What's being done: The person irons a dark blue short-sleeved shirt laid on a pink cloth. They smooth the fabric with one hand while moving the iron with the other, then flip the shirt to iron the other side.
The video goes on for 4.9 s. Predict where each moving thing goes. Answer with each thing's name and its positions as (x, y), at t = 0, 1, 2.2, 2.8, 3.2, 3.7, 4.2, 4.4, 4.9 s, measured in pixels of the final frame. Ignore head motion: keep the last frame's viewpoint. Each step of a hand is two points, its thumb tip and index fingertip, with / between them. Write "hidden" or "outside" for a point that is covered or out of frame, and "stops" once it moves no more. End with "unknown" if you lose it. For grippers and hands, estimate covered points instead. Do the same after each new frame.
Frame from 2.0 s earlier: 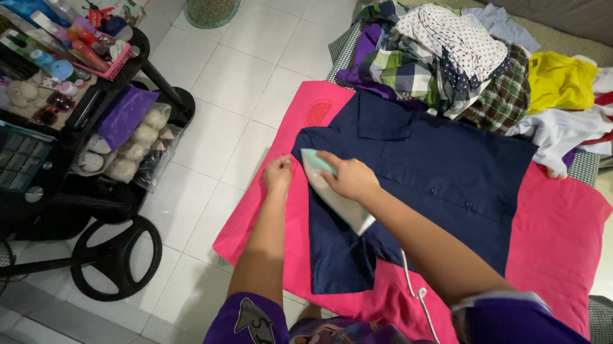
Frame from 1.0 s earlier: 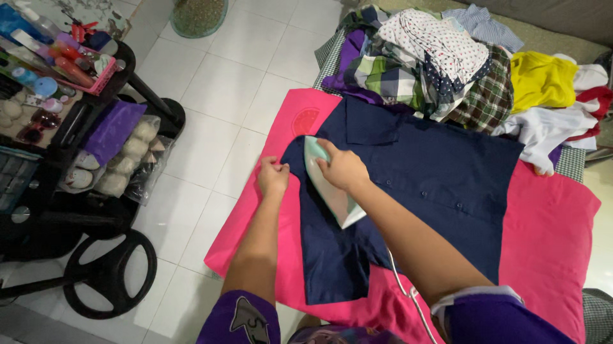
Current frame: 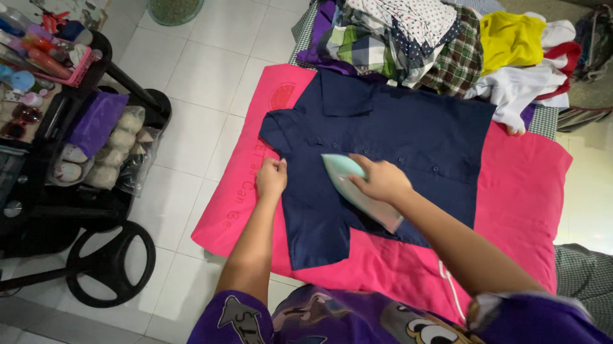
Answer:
mint green and white iron: (362, 192) (323, 187) (346, 203) (337, 191) (328, 206) (325, 209) (330, 176) (315, 196) (330, 180)
left hand: (283, 161)/(277, 165) (290, 200)/(280, 204) (299, 217)/(294, 212) (292, 191)/(282, 202) (290, 183)/(283, 190) (292, 183)/(283, 190) (291, 176)/(285, 176) (290, 176)/(284, 176) (291, 178)/(284, 182)
right hand: (350, 177)/(351, 155) (308, 177)/(304, 156) (330, 208)/(325, 182) (337, 218)/(312, 204) (327, 237)/(306, 225) (324, 246)/(302, 235) (325, 208)/(305, 196) (316, 231)/(294, 221) (333, 212)/(311, 203)

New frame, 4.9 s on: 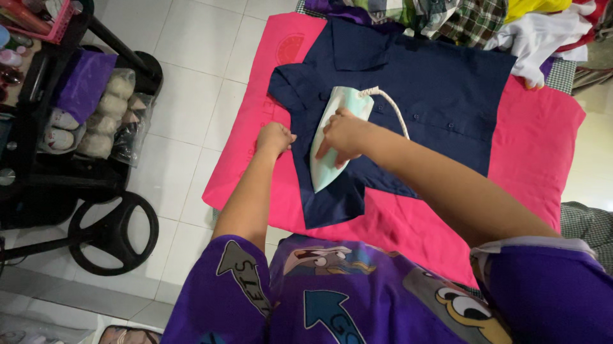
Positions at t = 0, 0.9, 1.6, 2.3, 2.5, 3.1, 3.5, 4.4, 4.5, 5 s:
mint green and white iron: (338, 136) (335, 137) (354, 126) (357, 130) (339, 130) (332, 127) (360, 127) (347, 151) (349, 145) (340, 172)
left hand: (295, 138)/(288, 143) (292, 140)/(287, 143) (290, 139)/(286, 147) (279, 108)/(278, 118) (283, 107)/(271, 101) (281, 96)/(272, 97) (286, 112)/(277, 111) (319, 151)/(317, 135) (317, 153)/(316, 135) (302, 140)/(306, 135)
right hand: (341, 169)/(318, 161) (332, 170)/(311, 159) (333, 143)/(323, 125) (330, 128)/(333, 112) (309, 128)/(316, 113) (305, 126)/(310, 110) (333, 122)/(336, 106) (361, 179)/(335, 176) (361, 173)/(336, 171) (357, 200)/(338, 203)

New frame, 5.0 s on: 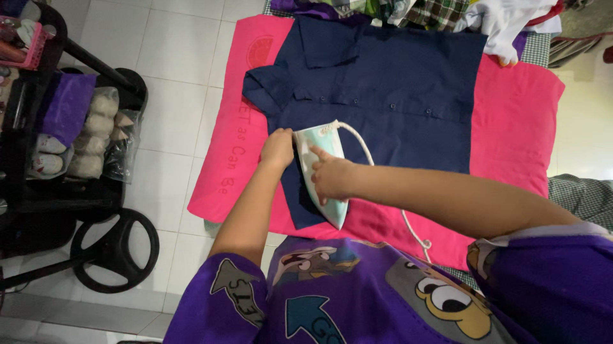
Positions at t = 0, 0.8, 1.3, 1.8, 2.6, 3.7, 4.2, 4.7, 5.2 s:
mint green and white iron: (324, 173) (321, 149) (325, 173) (321, 155) (300, 177) (313, 148) (307, 176) (309, 166) (320, 150)
left hand: (286, 143)/(289, 138) (270, 142)/(269, 136) (273, 146)/(268, 139) (272, 146)/(269, 138) (275, 151)/(269, 141) (277, 153)/(270, 143) (278, 154)/(270, 142) (274, 152)/(272, 145) (282, 167)/(283, 135)
right hand: (343, 199)/(325, 203) (339, 174)/(322, 179) (344, 201)/(322, 203) (326, 187)/(303, 183) (308, 215)/(285, 211) (314, 182)/(292, 175) (314, 210)/(291, 206) (315, 201)/(291, 196) (323, 183)/(300, 177)

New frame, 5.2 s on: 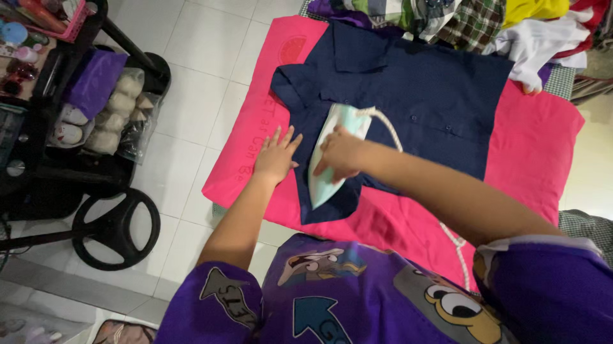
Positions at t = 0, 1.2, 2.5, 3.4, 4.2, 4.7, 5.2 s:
mint green and white iron: (337, 153) (343, 151) (355, 155) (414, 170) (419, 182) (384, 146) (381, 149)
left hand: (296, 167)/(301, 135) (293, 169)/(298, 136) (294, 168)/(298, 135) (355, 211)/(352, 197) (343, 225)/(353, 211) (333, 224)/(344, 223) (327, 223)/(339, 222)
right hand: (337, 186)/(314, 177) (337, 181)/(317, 170) (341, 185)/(324, 169) (392, 171)/(391, 153) (397, 176)/(399, 159) (377, 172)/(355, 161) (385, 175)/(358, 170)

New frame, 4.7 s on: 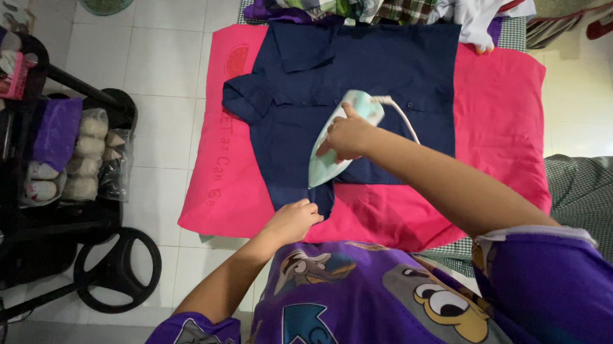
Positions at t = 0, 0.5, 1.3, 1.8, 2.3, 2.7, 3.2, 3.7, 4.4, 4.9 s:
mint green and white iron: (344, 137) (341, 140) (375, 60) (319, 133) (312, 146) (308, 167) (308, 164) (314, 161) (353, 146) (401, 169)
left hand: (309, 222)/(320, 219) (304, 223)/(316, 219) (306, 225)/(319, 217) (303, 224)/(306, 221) (288, 197)/(285, 167) (285, 198)/(281, 165) (285, 199)/(277, 166) (284, 199)/(280, 172) (320, 204)/(314, 201) (329, 213)/(326, 202)
right hand: (341, 164)/(319, 157) (349, 165)/(323, 165) (375, 112)/(341, 108) (332, 157)/(310, 161) (311, 174)/(306, 169) (314, 196)/(310, 189) (317, 197)/(312, 191) (315, 194)/(313, 183) (334, 144)/(327, 126) (382, 178)/(372, 158)

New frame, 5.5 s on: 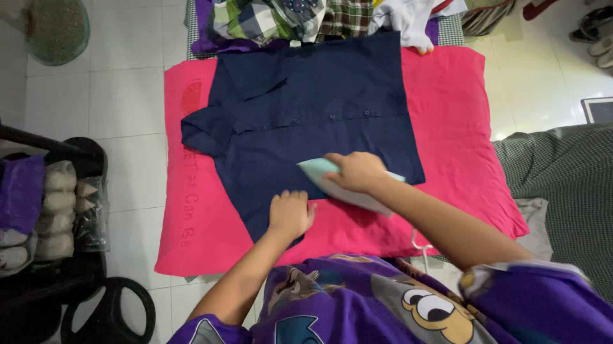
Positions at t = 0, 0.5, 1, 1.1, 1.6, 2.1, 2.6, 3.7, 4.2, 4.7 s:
mint green and white iron: (351, 185) (327, 177) (311, 165) (299, 160) (262, 161) (287, 163) (334, 164) (379, 161) (414, 165) (431, 193)
left hand: (313, 208)/(303, 202) (311, 211)/(303, 208) (269, 181)/(243, 160) (267, 183)/(233, 164) (251, 198)/(213, 184) (256, 197)/(239, 166) (283, 183)/(258, 156) (312, 179)/(292, 151) (345, 183)/(334, 151) (353, 190)/(348, 159)
right hand: (325, 177)/(327, 156) (304, 182)/(297, 163) (283, 162)/(281, 142) (272, 165)/(268, 147) (236, 171)/(231, 154) (255, 150)/(265, 135) (308, 162)/(304, 143) (362, 143)/(374, 125) (401, 141)/(418, 128) (416, 174)/(429, 156)

